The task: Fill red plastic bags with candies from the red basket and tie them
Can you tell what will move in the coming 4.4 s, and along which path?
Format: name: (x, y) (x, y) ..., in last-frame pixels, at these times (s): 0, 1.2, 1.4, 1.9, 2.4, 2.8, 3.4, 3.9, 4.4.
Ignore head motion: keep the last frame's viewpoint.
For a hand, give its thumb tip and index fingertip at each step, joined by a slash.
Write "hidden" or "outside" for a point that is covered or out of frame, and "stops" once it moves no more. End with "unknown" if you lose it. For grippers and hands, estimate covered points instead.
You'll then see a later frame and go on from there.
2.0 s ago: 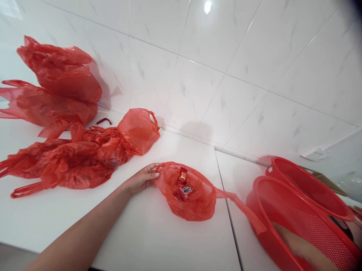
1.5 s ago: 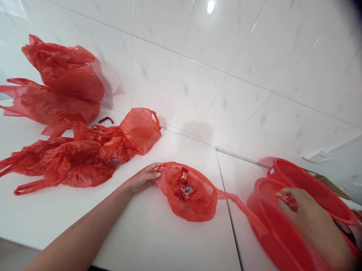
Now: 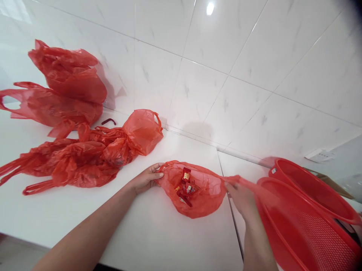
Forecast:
red plastic bag: (192, 190) (194, 191) (195, 188) (192, 189) (186, 200) (182, 205) (183, 203) stops
left hand: (164, 175)/(170, 166) (170, 192)/(172, 163) (190, 184)/(191, 166) (178, 168)/(182, 171) (184, 176)/(178, 177) (188, 185)/(185, 179) (187, 174)/(194, 176) (175, 165)/(185, 171) (190, 184)/(190, 178)
right hand: (224, 182)/(224, 190) (211, 205)/(213, 181) (214, 180)/(209, 173) (218, 177)/(217, 179) (188, 193)/(190, 175) (185, 187)/(186, 187) (190, 183)/(187, 180) (191, 186)/(192, 187) (191, 187)/(192, 177)

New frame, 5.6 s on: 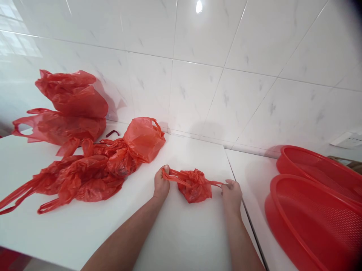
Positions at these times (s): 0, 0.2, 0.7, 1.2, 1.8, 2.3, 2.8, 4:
left hand: (168, 166)/(168, 176) (169, 165)/(169, 175) (173, 166)/(173, 167) (182, 172)/(178, 169) (184, 174)/(181, 173) stops
right hand: (223, 186)/(226, 181) (223, 186)/(225, 182) (222, 178)/(223, 177) (214, 181)/(211, 176) (212, 181)/(209, 175) (211, 182)/(208, 176) (213, 180)/(210, 175) (233, 178)/(225, 171)

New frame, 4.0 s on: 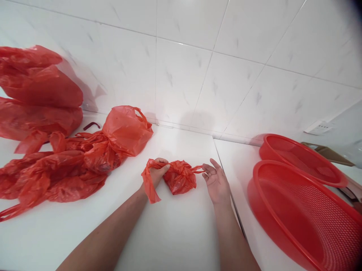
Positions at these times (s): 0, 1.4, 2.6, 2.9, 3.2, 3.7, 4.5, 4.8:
right hand: (219, 167)/(212, 160) (206, 170)/(204, 164) (208, 169)/(206, 168) (216, 166)/(206, 165) (208, 171)/(205, 165) (203, 172)/(203, 166) (206, 172)/(202, 165) (202, 173)/(200, 169)

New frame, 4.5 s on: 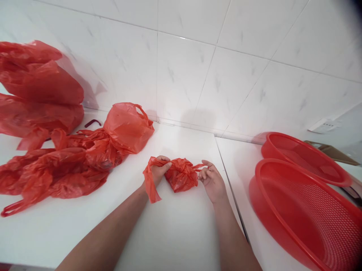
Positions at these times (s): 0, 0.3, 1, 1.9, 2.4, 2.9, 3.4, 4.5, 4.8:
right hand: (207, 170)/(204, 163) (204, 171)/(202, 167) (206, 167)/(203, 173) (213, 166)/(203, 171) (212, 165)/(201, 167) (210, 166)/(203, 163) (208, 166)/(203, 162) (202, 175)/(200, 164) (202, 176)/(200, 163)

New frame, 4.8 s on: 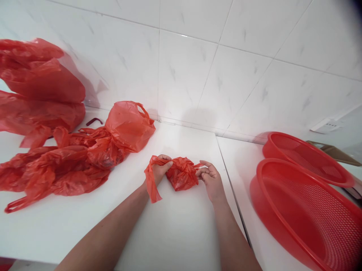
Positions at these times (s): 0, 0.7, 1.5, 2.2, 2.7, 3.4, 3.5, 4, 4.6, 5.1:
right hand: (203, 175)/(201, 162) (202, 174)/(199, 164) (202, 175)/(199, 163) (202, 170)/(197, 166) (205, 168)/(199, 167) (204, 169)/(203, 167) (204, 169)/(204, 168) (213, 166)/(209, 165) (209, 170)/(208, 165) (226, 165)/(222, 165)

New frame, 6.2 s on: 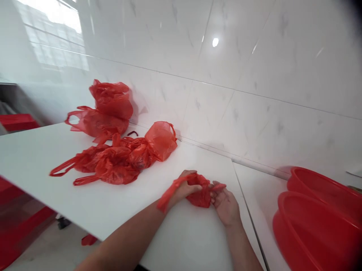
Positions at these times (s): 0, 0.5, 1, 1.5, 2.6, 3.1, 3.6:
red plastic bag: (198, 190) (195, 197) (156, 175) (119, 154) stops
red plastic bag: (161, 140) (161, 140) (161, 140) (161, 140) (193, 169) (201, 180) (200, 181)
left hand: (201, 189)/(197, 173) (193, 194)/(195, 192) unknown
right hand: (221, 187)/(214, 183) (215, 192)/(211, 184) (212, 191)/(209, 185) (212, 191)/(209, 186) (219, 187)/(217, 184) (208, 193)/(210, 180) (208, 189)/(204, 182)

